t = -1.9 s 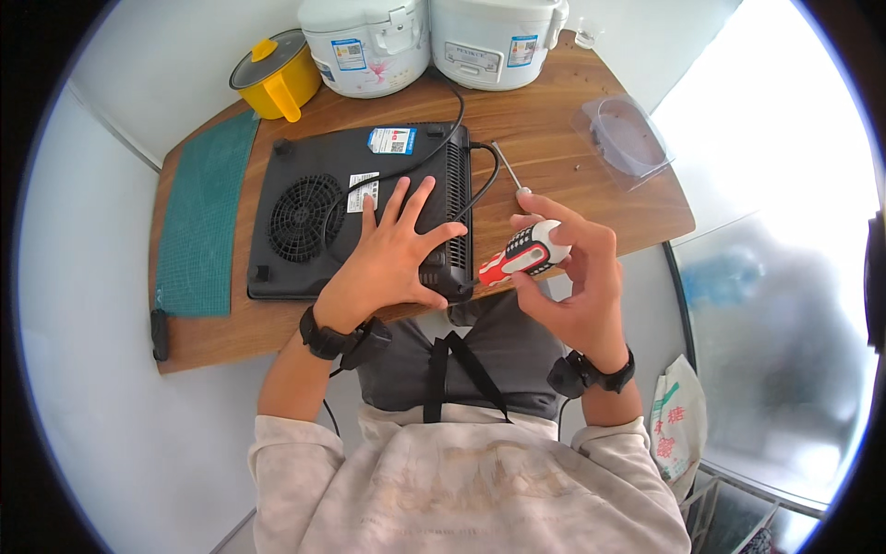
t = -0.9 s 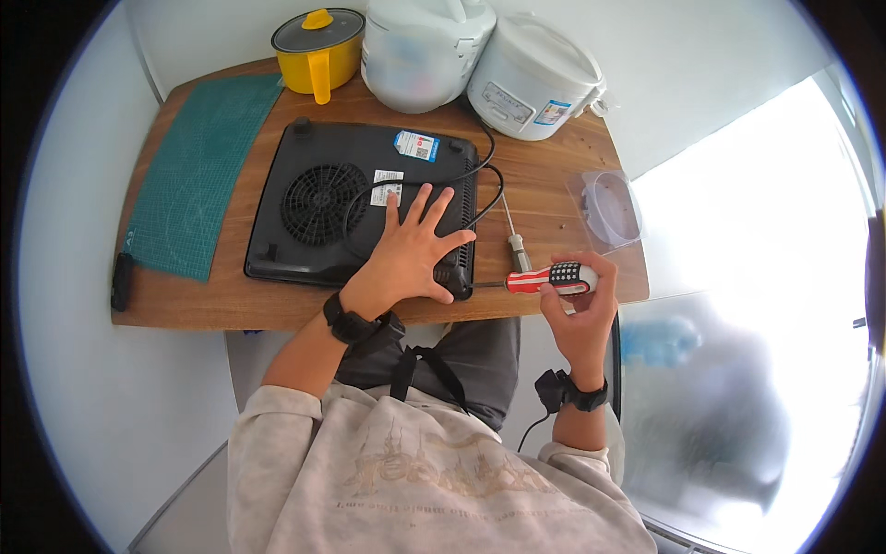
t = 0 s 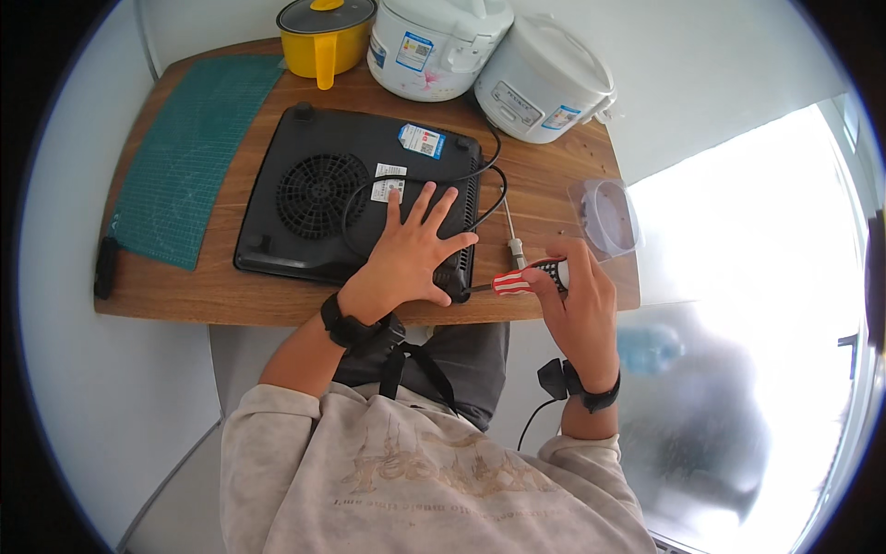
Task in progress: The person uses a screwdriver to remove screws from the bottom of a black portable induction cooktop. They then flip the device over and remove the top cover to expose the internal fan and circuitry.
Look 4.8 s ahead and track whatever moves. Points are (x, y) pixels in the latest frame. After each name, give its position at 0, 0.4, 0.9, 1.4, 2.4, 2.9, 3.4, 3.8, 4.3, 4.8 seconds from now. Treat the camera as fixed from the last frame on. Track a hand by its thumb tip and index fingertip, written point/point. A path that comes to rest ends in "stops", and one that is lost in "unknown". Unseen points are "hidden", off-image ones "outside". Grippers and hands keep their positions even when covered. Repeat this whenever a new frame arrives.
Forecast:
stars-and-stripes screwdriver: (521, 281) (515, 284) (518, 277) (526, 290) (533, 292) (535, 308) (526, 316) (529, 323) (534, 328) (527, 331)
right hand: (536, 285)/(546, 252) (524, 298)/(537, 262) (524, 287)/(538, 251) (530, 299)/(544, 271) (543, 307)/(562, 274) (545, 317)/(573, 304) (536, 328)/(554, 314) (540, 341)/(558, 326) (546, 348)/(564, 332) (539, 349)/(557, 334)

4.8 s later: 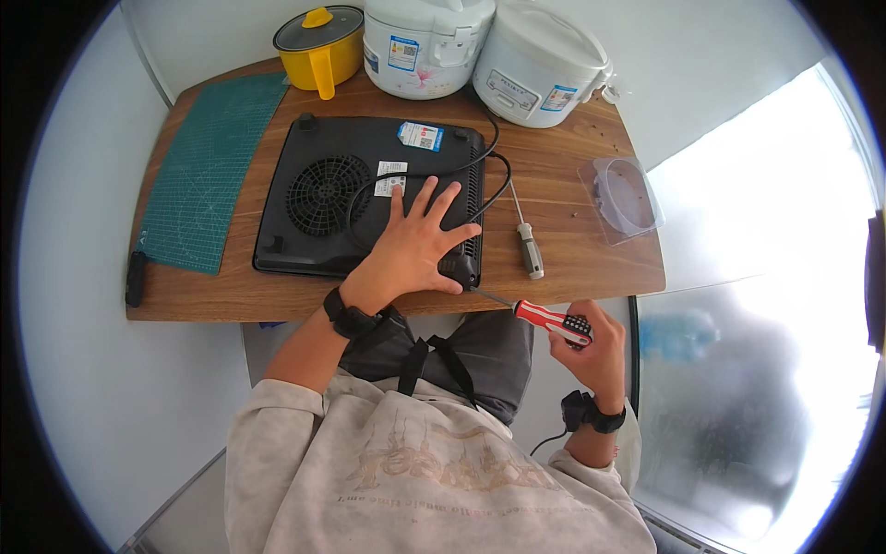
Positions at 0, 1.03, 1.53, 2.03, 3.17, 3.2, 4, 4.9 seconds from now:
stars-and-stripes screwdriver: (540, 316) (542, 306) (539, 303) (519, 266) (506, 250) (505, 254) (519, 259) (544, 280)
right hand: (553, 334)/(571, 317) (557, 328)/(569, 307) (552, 321)/(567, 296) (522, 284)/(544, 236) (516, 261)/(524, 231) (518, 261)/(523, 235) (508, 272)/(528, 227) (553, 285)/(581, 269)

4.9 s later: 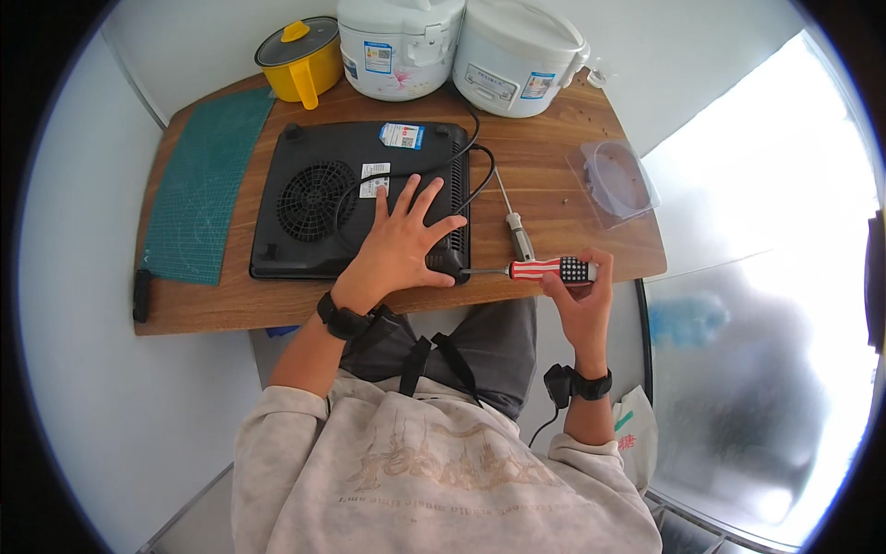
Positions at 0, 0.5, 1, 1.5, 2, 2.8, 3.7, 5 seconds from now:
stars-and-stripes screwdriver: (537, 270) (545, 278) (537, 285) (523, 310) (511, 315) (502, 318) (546, 317) (550, 213)
right hand: (546, 274)/(575, 257) (554, 283)/(585, 270) (545, 290)/(577, 278) (529, 318)/(560, 308) (513, 322)/(519, 323) (507, 324)/(512, 325) (550, 330)/(559, 327) (536, 227)/(554, 214)

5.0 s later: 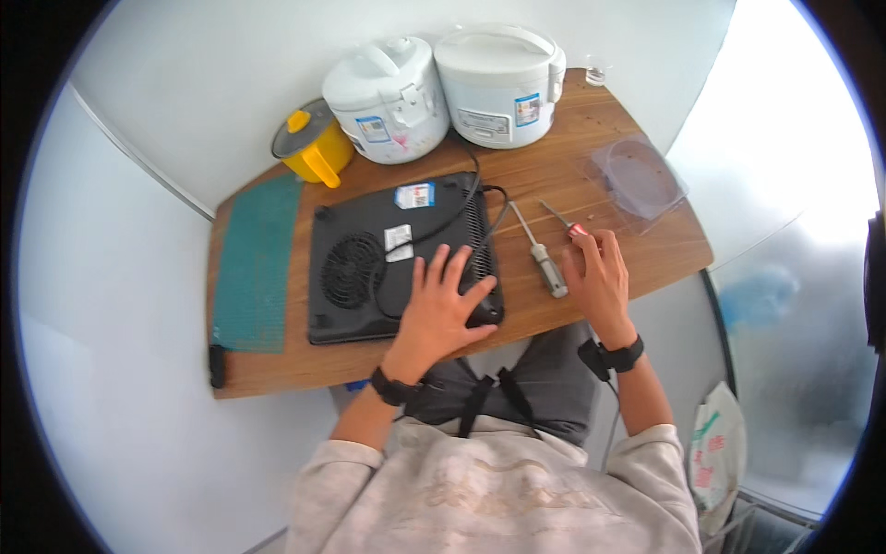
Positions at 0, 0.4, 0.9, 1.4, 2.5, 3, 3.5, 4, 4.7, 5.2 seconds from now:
gray-handled screwdriver: (539, 252) (529, 244) (556, 342) (552, 343) (543, 341) (548, 346) (547, 348) (538, 342) stops
right hand: (563, 251)/(577, 234) (534, 274)/(535, 246) (561, 356)/(550, 332) (562, 364)/(550, 344) (547, 358)/(535, 335) (556, 366)/(546, 343) (556, 367)/(546, 348) (553, 368)/(543, 347) (547, 362)/(538, 340) (548, 360)/(539, 339)

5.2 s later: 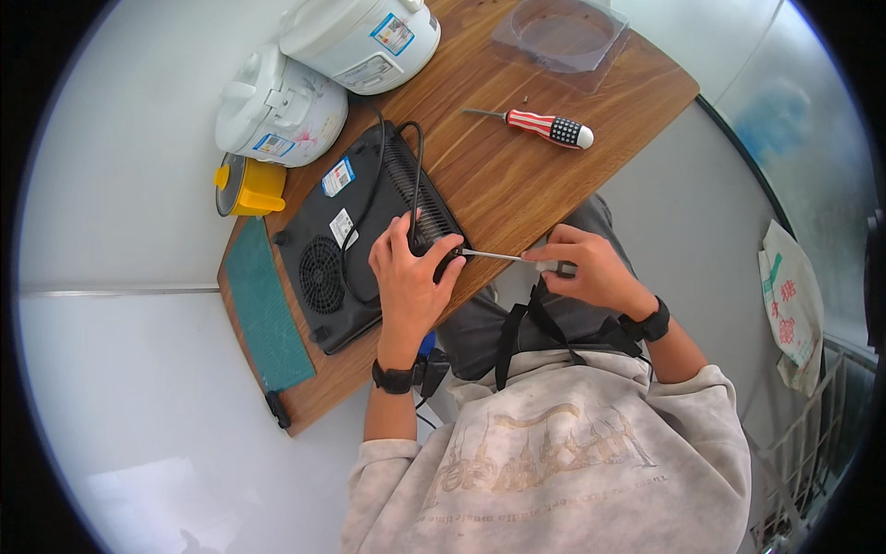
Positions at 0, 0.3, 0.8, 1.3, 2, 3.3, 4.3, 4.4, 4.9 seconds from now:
gray-handled screwdriver: (533, 260) (553, 251) (541, 259) (543, 257) (531, 257) (568, 230) (609, 237) (618, 239) (622, 245)
left hand: (456, 260)/(455, 238) (457, 258)/(453, 234) (464, 253)/(457, 236) (460, 254)/(457, 237) (461, 254)/(455, 235) (461, 252)/(457, 241) (473, 121)/(471, 112) (481, 109)/(481, 102) (447, 103)/(445, 99)
right hand: (552, 276)/(530, 257) (568, 268)/(556, 243) (556, 274)/(543, 255) (552, 271)/(544, 251) (558, 275)/(537, 265) (580, 247)/(570, 224) (615, 256)/(612, 229) (623, 258)/(621, 231) (627, 262)/(626, 238)

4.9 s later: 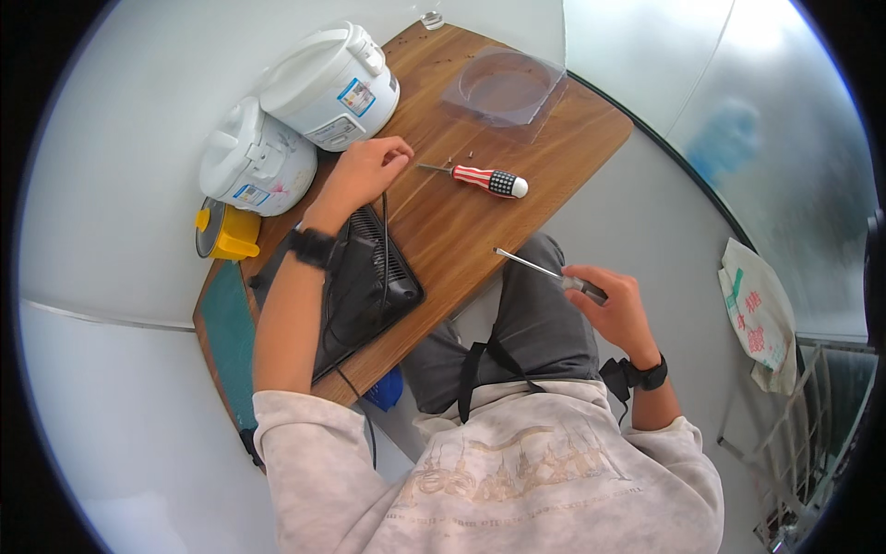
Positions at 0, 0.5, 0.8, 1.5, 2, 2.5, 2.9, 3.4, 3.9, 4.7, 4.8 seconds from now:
black induction cooktop: (342, 280) (342, 280) (341, 277) (339, 316) (345, 325) (341, 317) (331, 298) (326, 295) stops
gray-handled screwdriver: (562, 278) (519, 291) (452, 291) (403, 262) (375, 221) (332, 216) (376, 222) (460, 257) (446, 283) (430, 297) (430, 297)
left hand: (405, 158)/(404, 154) (267, 283)/(259, 269) (281, 311)/(277, 295) (312, 372)/(300, 358) (368, 421)/(339, 391) (395, 394)/(366, 381) (388, 359)/(357, 348) (370, 341)/(345, 333) (374, 287)/(365, 269) stops
right hand: (567, 293)/(565, 272) (528, 299)/(511, 288) (441, 315)/(437, 263) (394, 291)/(395, 245) (374, 251)/(368, 215) (336, 240)/(327, 212) (380, 238)/(373, 208) (486, 277)/(475, 251) (459, 279)/(461, 252) (449, 302)/(439, 283) (449, 302)/(439, 285)

